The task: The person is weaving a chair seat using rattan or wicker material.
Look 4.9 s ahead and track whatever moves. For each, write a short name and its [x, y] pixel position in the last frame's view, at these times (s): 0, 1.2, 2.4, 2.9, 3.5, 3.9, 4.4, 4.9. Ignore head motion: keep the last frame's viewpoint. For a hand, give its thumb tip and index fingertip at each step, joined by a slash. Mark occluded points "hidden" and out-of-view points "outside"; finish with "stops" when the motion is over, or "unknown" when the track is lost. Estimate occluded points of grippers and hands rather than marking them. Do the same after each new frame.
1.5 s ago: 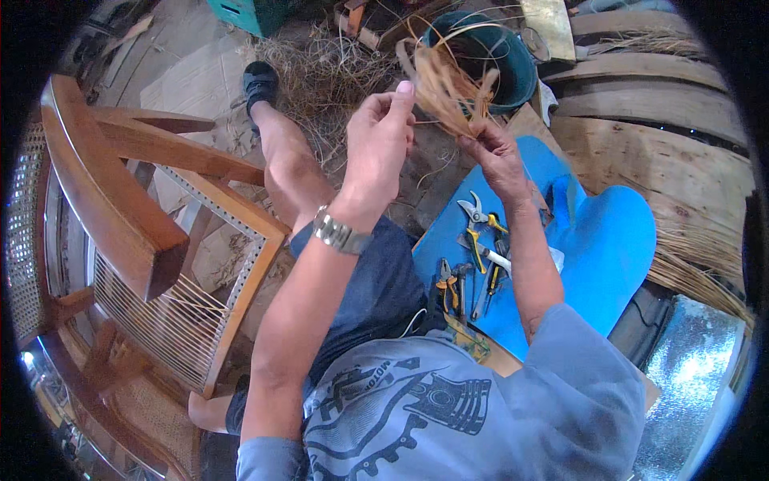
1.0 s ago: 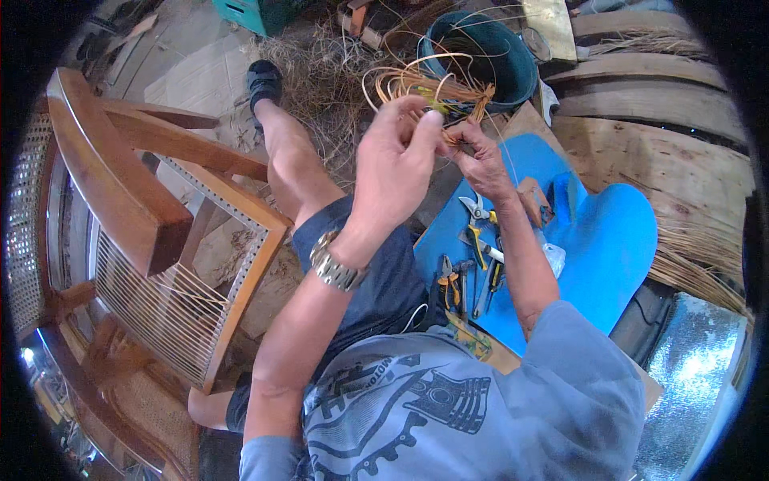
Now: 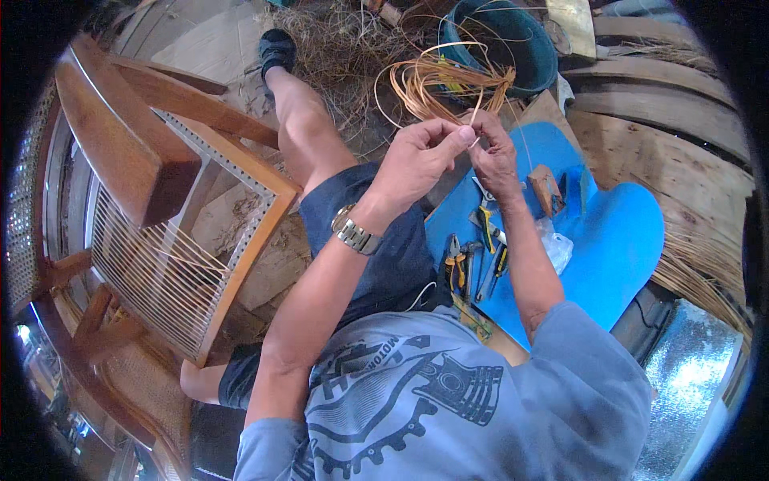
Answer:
bundle of orange-brown rattan strands: [447, 79] [458, 119] [424, 45] [414, 65] [474, 51] [457, 57] [477, 55] [359, 57]
single long rattan strand: [476, 113] [453, 153] [435, 143] [305, 253] [344, 245] [330, 207] [327, 264] [270, 353]
left hand: [470, 138]/[472, 135] [447, 172]/[437, 165] [405, 199]/[398, 184] [178, 417]/[182, 429] [230, 330]/[238, 330] [152, 476]/[144, 473] [122, 454]/[108, 437] [163, 473]/[159, 461]
right hand: [459, 138]/[462, 126] [466, 136]/[462, 133] [487, 48]/[470, 44] [483, 48]/[462, 55] [535, 12]/[510, 2] [535, 33]/[519, 27] [562, 29]/[539, 30] [512, 85]/[476, 73]

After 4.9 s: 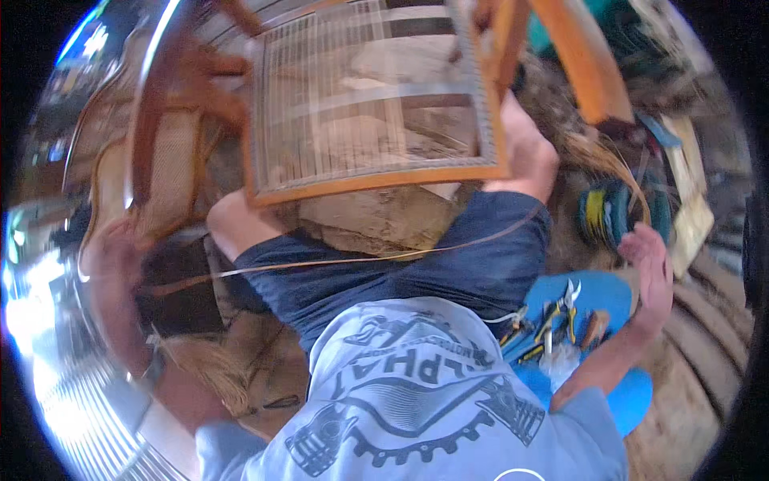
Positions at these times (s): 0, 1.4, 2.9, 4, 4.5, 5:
bundle of orange-brown rattan strands: [603, 160] [611, 179] stops
single long rattan strand: [361, 260] [173, 334] [317, 205] [365, 215] [404, 207] [444, 186]
left hand: [118, 238]/[125, 226] [73, 308]/[62, 298] [166, 279]/[158, 295] [298, 247]/[293, 255] [342, 262]/[341, 261] [374, 260]/[379, 246]
right hand: [657, 249]/[640, 228] [399, 144]/[405, 142] [503, 152]/[508, 154] [449, 180]/[453, 177] [468, 153]/[474, 149] [507, 130]/[507, 121]

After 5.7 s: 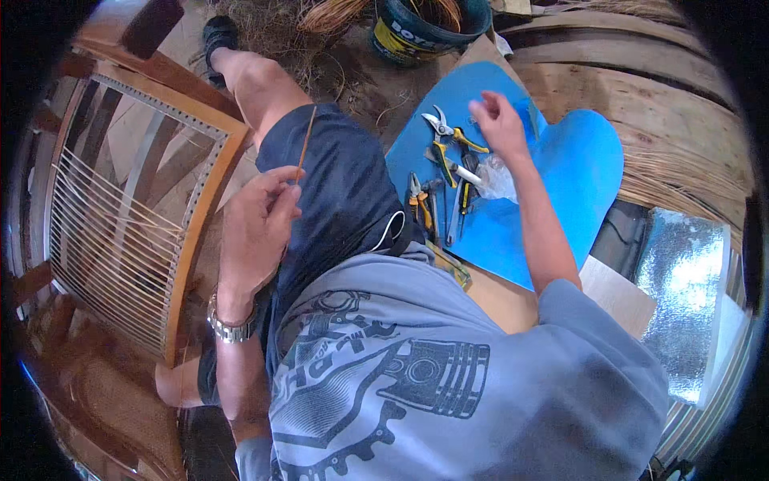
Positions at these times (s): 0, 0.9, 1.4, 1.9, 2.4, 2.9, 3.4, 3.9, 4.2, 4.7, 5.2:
single long rattan strand: [305, 147] [303, 163] [309, 171] [288, 173] [347, 123] [335, 119] [320, 106] [329, 97] [323, 115] [319, 110] [297, 174]
yellow-and-black pruning shears: [446, 135] [385, 168] [410, 124] [446, 115] stops
white-handled knife: [463, 172] [463, 172] [463, 172] [463, 172] [463, 172] [463, 172] [467, 174] [337, 177] [301, 199] [301, 198] [330, 148]
left hand: [295, 190]/[298, 181] [308, 181]/[310, 179] [311, 186]/[317, 185] [286, 165]/[295, 160] [315, 202]/[325, 208] [305, 181]/[315, 181] [294, 183]/[305, 183] [294, 185]/[302, 183] [281, 188]/[291, 188] [288, 198]/[285, 201] [277, 244]/[276, 248]
right hand: [471, 107]/[477, 98] [401, 195]/[368, 160] [401, 149]/[400, 126] [375, 118]/[366, 104] [403, 36]/[387, 36] [443, 201]/[449, 190] [464, 180]/[464, 164] [349, 143]/[329, 151] [304, 159]/[285, 156] [299, 161]/[297, 173] [329, 123]/[322, 138]

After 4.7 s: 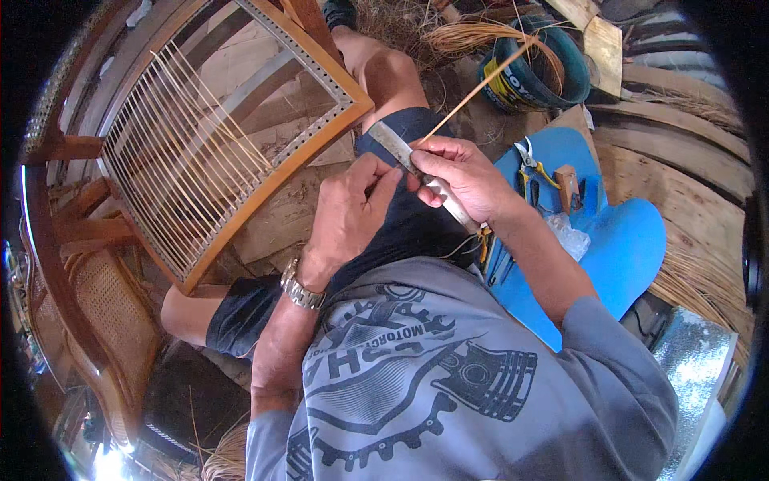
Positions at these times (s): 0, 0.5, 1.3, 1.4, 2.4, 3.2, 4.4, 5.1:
single long rattan strand: [451, 115] [411, 161] [346, 156] [349, 161] [204, 258] [246, 239] [267, 237] [268, 248]
white-handled knife: [424, 178] [464, 146] [514, 227] stops
left hand: [395, 177]/[388, 179] [367, 214]/[364, 216] [313, 208]/[317, 216] [316, 206]/[321, 214] [197, 255]/[204, 245] [203, 288]/[199, 276] [165, 401]/[160, 392] [248, 332]/[258, 279]
right hand: [417, 150]/[408, 161] [455, 130]/[443, 140] [503, 180]/[502, 177] [497, 167]/[493, 162] [246, 262]/[241, 265] [307, 187]/[310, 192] [429, 79]/[434, 86] [247, 209]/[253, 209]

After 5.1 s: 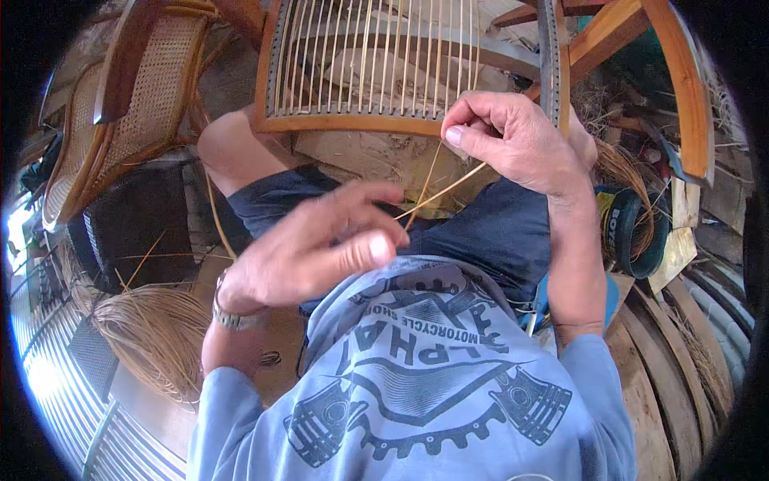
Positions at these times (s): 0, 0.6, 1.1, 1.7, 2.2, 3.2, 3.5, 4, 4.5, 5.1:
single long rattan strand: [429, 180] [418, 191] [443, 134] [396, 178] [422, 196] [583, 258] [567, 238] [532, 136] [551, 187] [548, 197]
white-handled knife: [532, 320] [532, 320] [532, 320] [532, 320] [532, 320] [532, 320] [532, 320] [532, 320] [543, 315] [576, 236]
left hand: [394, 247]/[392, 194] [159, 230]/[167, 241] [116, 240]/[103, 234] [162, 206]/[158, 206] [98, 262]/[94, 259] [557, 255]/[563, 248] [539, 206]/[547, 208] [523, 136]/[525, 130] [518, 195]/[511, 207] [527, 207]/[522, 215]
right hand: [453, 136]/[451, 140] [614, 190]/[615, 199] [650, 206]/[652, 210] [558, 195]/[554, 200] [618, 195]/[620, 200] [604, 266]/[605, 267] [621, 292]/[617, 295] [542, 320]/[549, 321] [531, 318]/[540, 302] [567, 206]/[549, 188]

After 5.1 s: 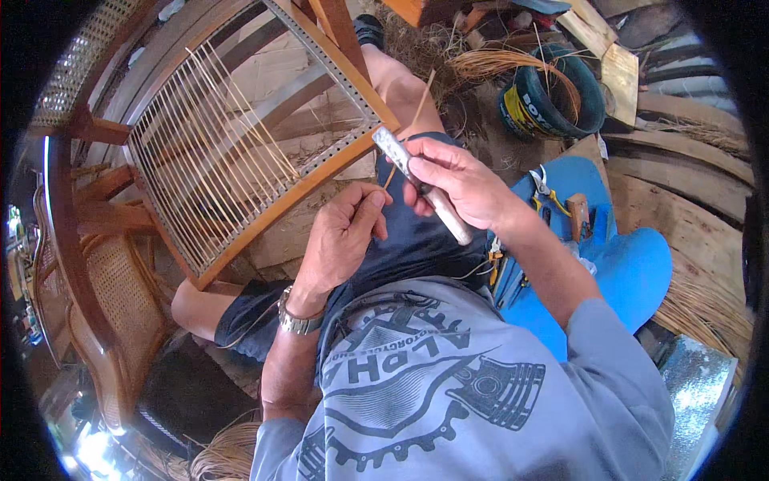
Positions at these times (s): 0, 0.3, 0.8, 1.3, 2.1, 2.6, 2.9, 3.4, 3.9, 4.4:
single long rattan strand: [394, 171] [386, 167] [404, 134] [394, 177] [337, 217] [337, 192] [331, 214] [381, 303] [367, 283] [361, 286]
white-handled knife: [423, 186] [422, 171] [399, 193] [432, 173] [558, 173] hidden hidden hidden [429, 294] [429, 294]
left hand: [379, 199]/[389, 204] [366, 196]/[374, 198] [370, 193]/[373, 198] [359, 225]/[363, 222] [298, 281]/[306, 283] [313, 251]/[324, 254] [319, 270]/[334, 264] [239, 184]/[260, 158] [285, 204]/[286, 195] [272, 200]/[284, 185]
right hand: [414, 162]/[394, 161] [419, 144]/[400, 142] [389, 173]/[379, 180] [426, 154]/[413, 156] [551, 153]/[547, 151] [447, 162]/[438, 143] [314, 122]/[306, 136] [281, 195]/[279, 212] [303, 160]/[303, 168] [298, 203]/[300, 203]

